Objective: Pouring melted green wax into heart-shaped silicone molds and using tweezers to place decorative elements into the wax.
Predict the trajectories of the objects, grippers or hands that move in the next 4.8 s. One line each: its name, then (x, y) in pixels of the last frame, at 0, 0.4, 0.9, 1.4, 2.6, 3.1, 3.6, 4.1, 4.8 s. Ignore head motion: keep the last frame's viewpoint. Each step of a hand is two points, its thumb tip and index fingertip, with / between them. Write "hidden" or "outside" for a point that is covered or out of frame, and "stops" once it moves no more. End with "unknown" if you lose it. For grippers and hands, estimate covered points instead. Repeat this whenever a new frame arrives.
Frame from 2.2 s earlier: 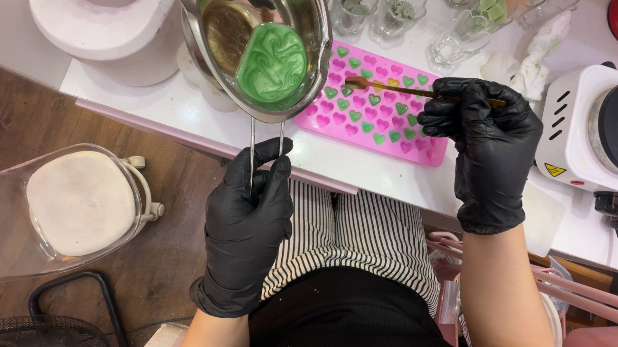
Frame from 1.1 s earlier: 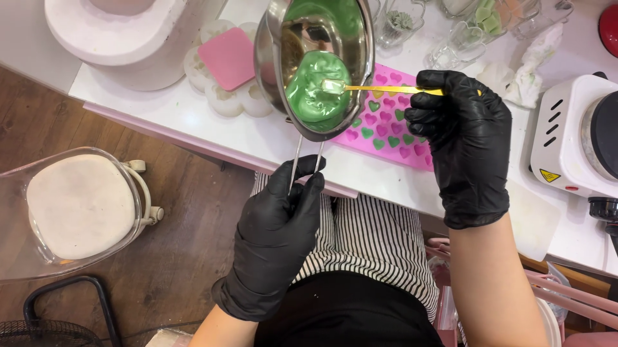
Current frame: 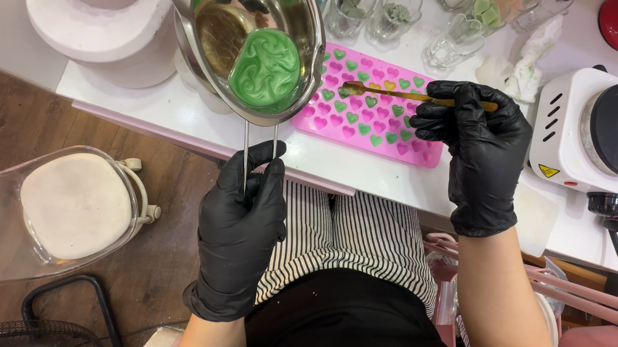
stainless steel melting pot: (251, 50) (266, 52) (308, 58) (257, 53) (261, 55) (309, 62) (424, 136) (488, 187) (499, 169)
long gold spoon: (419, 97) (430, 82) (396, 84) (419, 88) (421, 97) (445, 90) (545, 175) (581, 244) (569, 239)
left hand: (281, 171)/(278, 147) (290, 173)/(289, 150) (314, 184)/(314, 159) (283, 174)/(281, 152) (283, 177)/(281, 150) (315, 192)/(312, 164) (382, 258)/(391, 237) (421, 291)/(431, 270) (436, 268)/(445, 245)
right hand: (467, 98)/(451, 96) (494, 80)/(462, 80) (453, 76)/(425, 72) (481, 82)/(453, 77) (476, 96)/(455, 92) (520, 87)/(492, 90) outside/(603, 192) outside outside/(614, 268)

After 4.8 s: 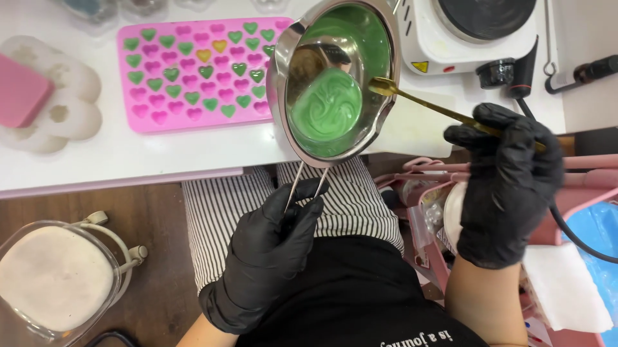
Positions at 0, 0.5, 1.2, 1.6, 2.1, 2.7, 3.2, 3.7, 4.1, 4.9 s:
stainless steel melting pot: (333, 82) (345, 58) (348, 55) (350, 56) (351, 55) (349, 54) (347, 55) (343, 55) (349, 70) (348, 84)
long gold spoon: (456, 117) (436, 106) (429, 99) (428, 97) (426, 99) (425, 100) (426, 101) (430, 100) (433, 103) (426, 110)
left hand: (318, 211)/(318, 184) (330, 182)/(321, 153) (332, 177)/(326, 151) (331, 181)/(324, 152) (333, 179)/(325, 151) (332, 179)/(326, 153) (333, 179)/(325, 151) (331, 177)/(325, 150) (329, 197)/(322, 169) (322, 213)/(317, 183)
right hand: (517, 130)/(506, 126) (490, 124)/(476, 116) (483, 113)/(467, 105) (480, 111)/(463, 101) (479, 111)/(459, 101) (482, 111)/(460, 101) (482, 112)/(462, 101) (483, 113)/(466, 101) (490, 112)/(469, 102) (483, 119)/(463, 109)

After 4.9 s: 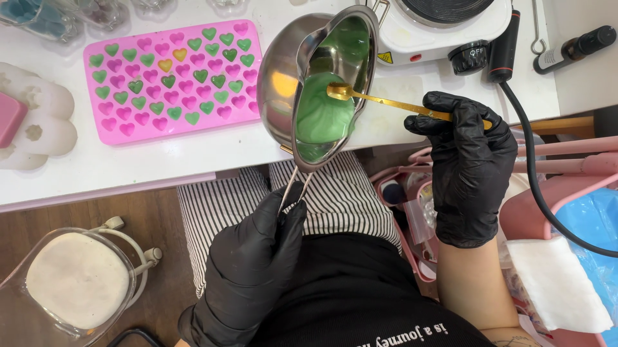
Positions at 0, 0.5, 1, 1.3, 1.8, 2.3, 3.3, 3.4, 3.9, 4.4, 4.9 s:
stainless steel melting pot: (318, 87) (318, 86) (317, 85) (311, 83) (312, 86) (313, 87) (287, 83) (289, 81) (299, 77) (320, 58) (348, 53)
long gold spoon: (408, 107) (409, 109) (410, 110) (412, 110) (411, 115) (413, 111) (436, 103) (436, 104) (438, 103) (475, 99) (447, 94)
left hand: (299, 222)/(292, 192) (300, 222)/(292, 192) (299, 224)/(288, 196) (295, 223)/(278, 194) (299, 227)/(293, 196) (299, 228)/(292, 198) (284, 225)/(281, 194) (285, 225)/(280, 194) (293, 218)/(288, 186) (313, 193)/(305, 165) (331, 188)/(323, 158)
right hand: (468, 114)/(448, 103) (466, 115)/(447, 104) (469, 116)/(448, 106) (473, 115)/(451, 105) (460, 106)/(447, 103) (476, 100)/(456, 94) (496, 97)/(477, 90) (489, 99)/(475, 91) (492, 98)/(475, 91) (543, 106)/(514, 105) (505, 112)/(495, 106)

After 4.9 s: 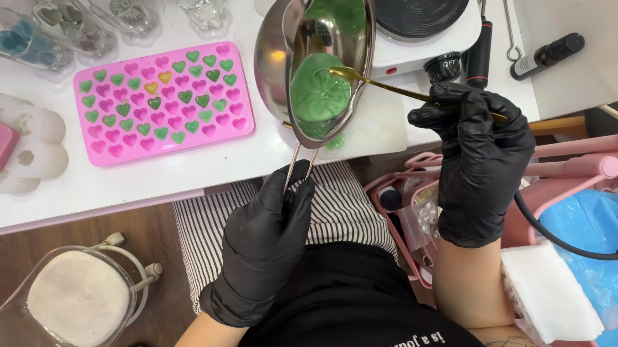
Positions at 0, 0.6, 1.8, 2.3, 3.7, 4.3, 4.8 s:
stainless steel melting pot: (315, 64) (321, 65) (319, 64) (320, 64) (321, 78) (327, 100) (329, 103)
long gold spoon: (418, 95) (421, 100) (420, 100) (417, 101) (421, 114) (430, 125) (430, 128)
left hand: (310, 192)/(299, 164) (312, 196)/(298, 170) (309, 196)/(297, 169) (308, 197)/(298, 168) (304, 217)/(298, 186) (304, 238)/(297, 211) (306, 240)/(295, 211)
right hand: (473, 109)/(464, 104) (476, 108)/(460, 105) (474, 108)/(460, 103) (471, 109)/(457, 104) (478, 123)/(463, 117) (491, 137)/(473, 133) (492, 139)/(474, 133)

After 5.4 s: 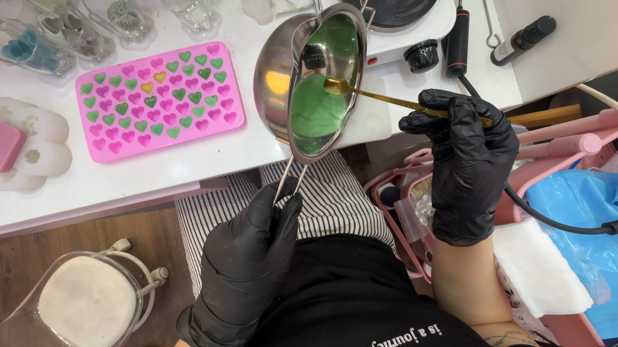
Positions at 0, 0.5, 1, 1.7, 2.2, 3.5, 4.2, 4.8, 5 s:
stainless steel melting pot: (311, 81) (314, 78) (316, 78) (312, 77) (306, 74) (341, 41) (348, 36) stops
long gold spoon: (407, 104) (407, 103) (408, 104) (406, 103) (410, 105) (427, 94) (428, 88) stops
left hand: (295, 215)/(283, 188) (299, 212)/(282, 185) (301, 211)/(286, 183) (299, 211)/(282, 184) (293, 208)/(286, 181) (314, 171)/(305, 144) (318, 167)/(310, 137) (319, 164)/(310, 134) (321, 163)/(315, 135)
right hand: (466, 109)/(447, 105) (464, 108)/(448, 105) (465, 109)/(449, 106) (464, 107)/(447, 98) (469, 109)/(449, 105) (486, 104)/(467, 100) (479, 105)/(463, 89) (476, 106)/(464, 85) (474, 106)/(462, 86)

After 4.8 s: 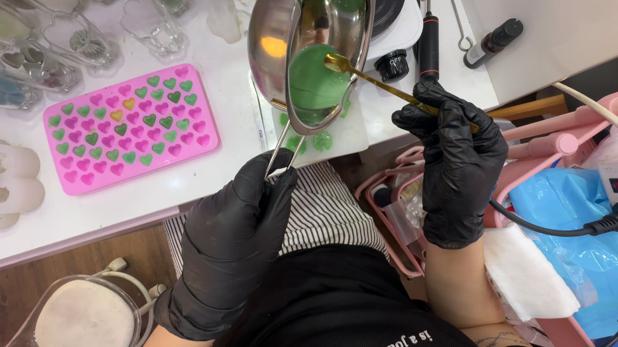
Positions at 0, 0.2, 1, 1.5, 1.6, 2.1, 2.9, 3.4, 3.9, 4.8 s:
stainless steel melting pot: (310, 52) (312, 52) (308, 48) (302, 47) (302, 47) (309, 83) (316, 97) (322, 100) stops
long gold spoon: (401, 94) (401, 95) (400, 94) (401, 93) (402, 93) (407, 101) (405, 108) (408, 111) (410, 113) (413, 117)
left hand: (291, 185)/(279, 156) (292, 185)/(283, 157) (294, 184)/(282, 149) (292, 183)/(279, 149) (292, 184)/(279, 151) (287, 226)/(268, 193) (291, 235)/(275, 210) (297, 236)/(284, 210) stops
right hand: (449, 113)/(436, 92) (447, 113)/(434, 92) (451, 113)/(436, 97) (455, 110)/(438, 93) (457, 110)/(439, 91) (464, 114)/(441, 101) (462, 123)/(445, 104) (464, 128)/(446, 108) (470, 131)/(449, 110) (469, 139)/(449, 122)

